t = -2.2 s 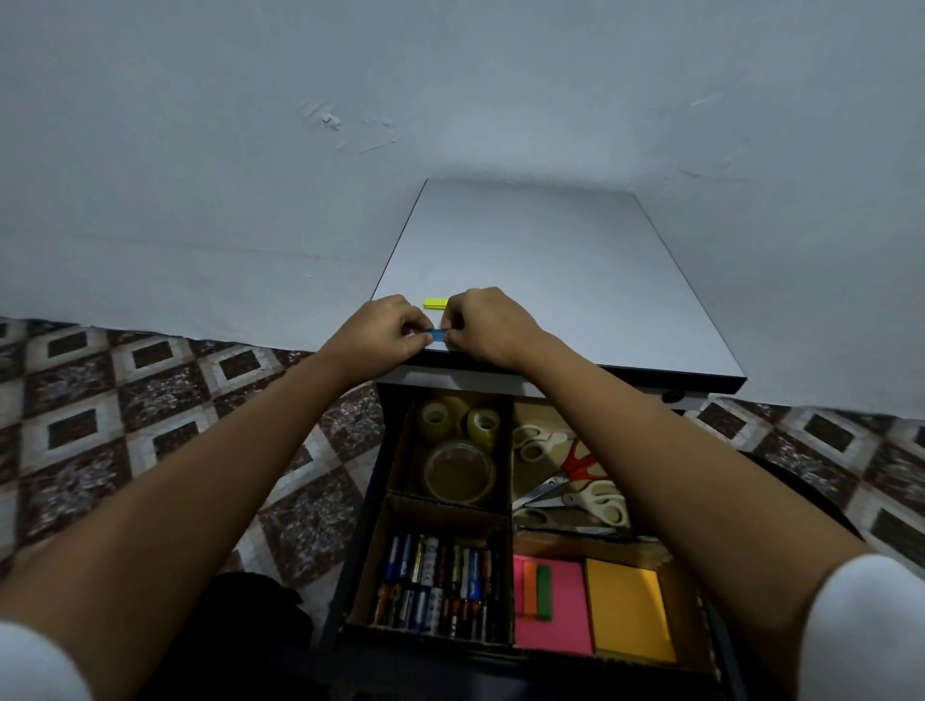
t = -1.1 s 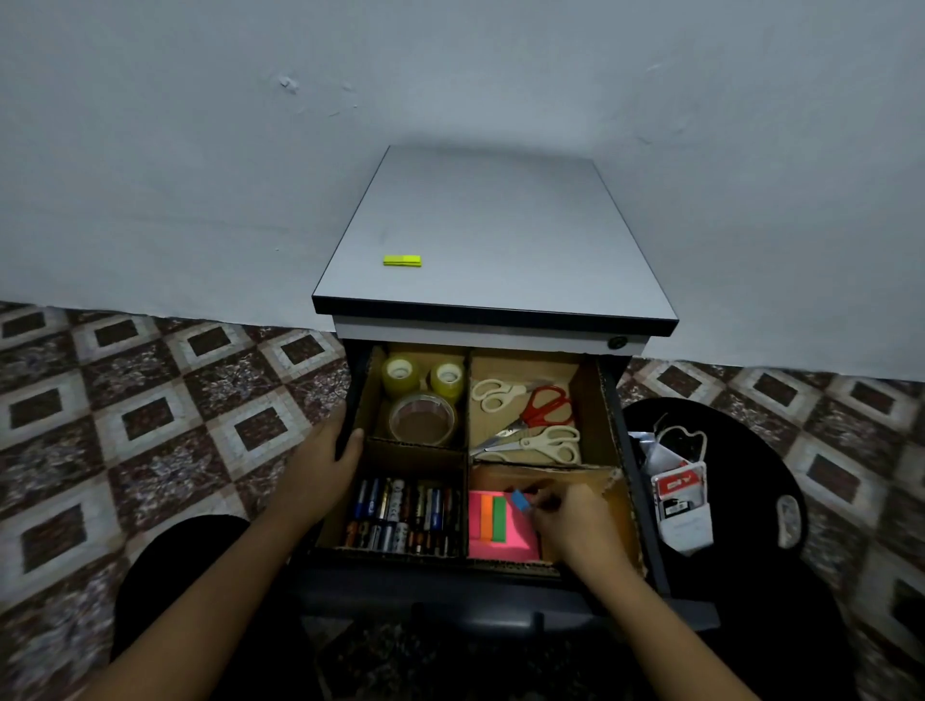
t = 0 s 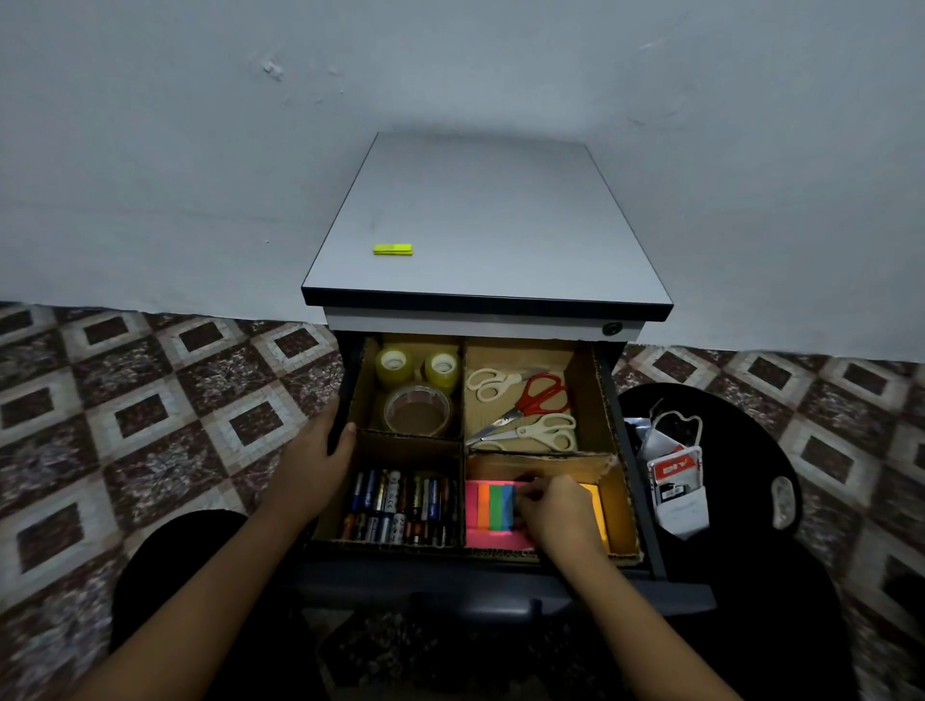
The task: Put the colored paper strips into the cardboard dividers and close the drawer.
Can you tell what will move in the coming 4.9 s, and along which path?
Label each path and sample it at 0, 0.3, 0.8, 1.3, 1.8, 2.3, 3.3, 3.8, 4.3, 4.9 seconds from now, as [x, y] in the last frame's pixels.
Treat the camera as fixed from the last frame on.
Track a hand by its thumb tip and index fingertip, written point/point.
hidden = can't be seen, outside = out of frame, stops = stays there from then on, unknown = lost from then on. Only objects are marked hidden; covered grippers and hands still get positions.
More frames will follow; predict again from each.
yellow paper strip: [393, 249] [393, 249] [393, 249] [393, 249] [393, 251] [390, 254] [462, 320] [533, 477] [524, 495] [520, 503]
left hand: [353, 421]/[336, 388] [353, 422]/[336, 389] [349, 409]/[338, 376] [368, 251]/[365, 232] [379, 241]/[387, 253] [379, 248]/[380, 247] [367, 388]/[346, 358] [366, 414]/[341, 384] stops
right hand: [522, 491]/[510, 497] [523, 492]/[509, 499] [478, 415]/[474, 402] [414, 249]/[413, 238] [410, 244]/[412, 267] [415, 252]/[402, 253] [469, 330]/[467, 332] [537, 486]/[537, 492] [530, 497]/[530, 510] [530, 501]/[527, 510]

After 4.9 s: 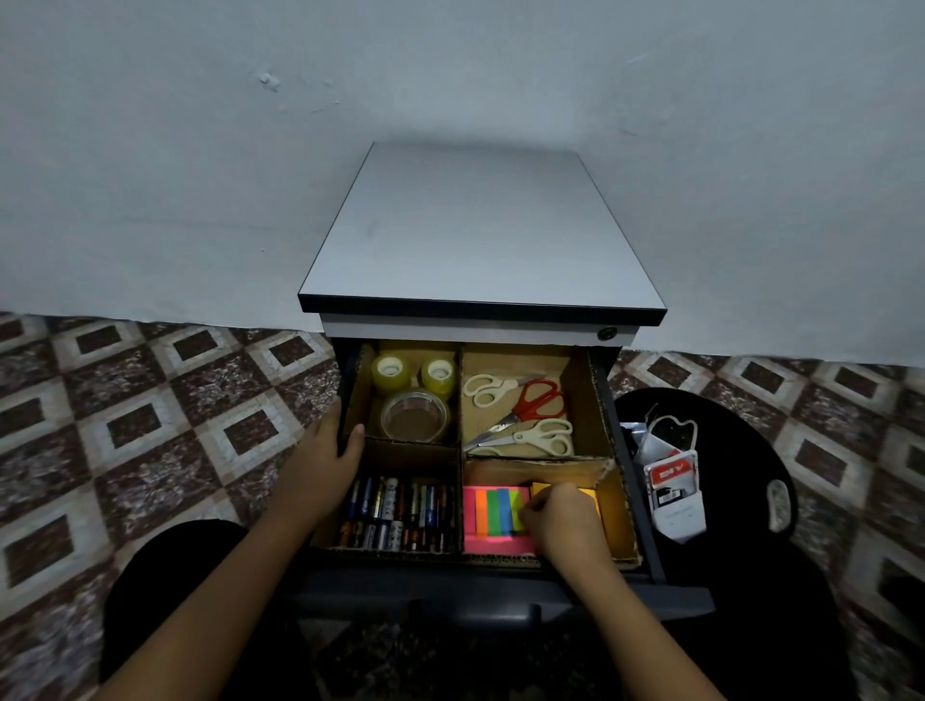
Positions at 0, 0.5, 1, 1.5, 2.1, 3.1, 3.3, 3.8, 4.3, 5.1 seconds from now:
drawer with cardboard dividers: [471, 463] [471, 463] [471, 463] [471, 463] [471, 463] [471, 463] [471, 463] [471, 463] [471, 463] [472, 482]
left hand: [360, 423]/[337, 393] [361, 423]/[336, 391] [361, 422]/[336, 390] [362, 422]/[337, 390] [361, 423]/[336, 390] [361, 422]/[336, 390] [362, 422]/[337, 389] [361, 423]/[337, 391] [361, 423]/[337, 393] [422, 629]/[446, 538]
right hand: [527, 507]/[525, 516] [525, 501]/[521, 505] [515, 505]/[499, 479] [511, 505]/[497, 477] [502, 534]/[505, 478] [498, 539]/[495, 479] [500, 544]/[498, 477] [511, 539]/[507, 479] [512, 538]/[507, 477] [545, 607]/[515, 525]

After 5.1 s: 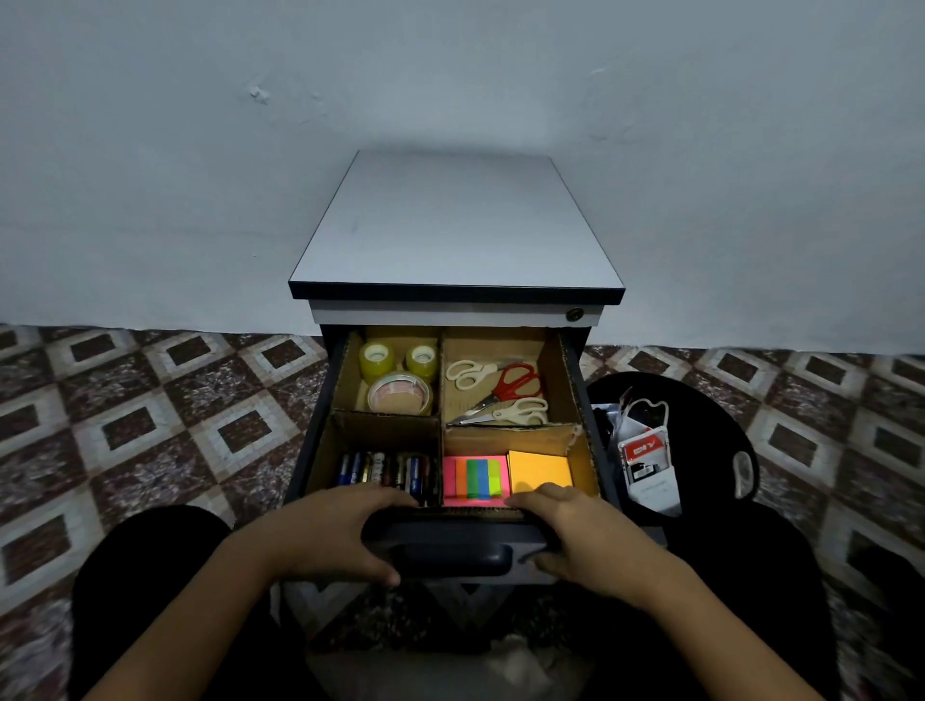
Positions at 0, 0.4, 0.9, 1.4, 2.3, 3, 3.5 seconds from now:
drawer with cardboard dividers: [451, 445] [453, 442] [450, 391] [455, 373] [454, 361] [455, 371] [455, 371]
left hand: [406, 570]/[428, 496] [381, 539]/[407, 489] [383, 423]/[348, 356] [400, 367]/[310, 361] [402, 364]/[331, 357] [438, 405]/[379, 405] [430, 404]/[383, 399]
right hand: [518, 551]/[490, 481] [520, 528]/[499, 469] [517, 419]/[570, 369] [505, 363]/[592, 358] [492, 365]/[556, 353] [456, 410]/[503, 403] [464, 410]/[502, 398]

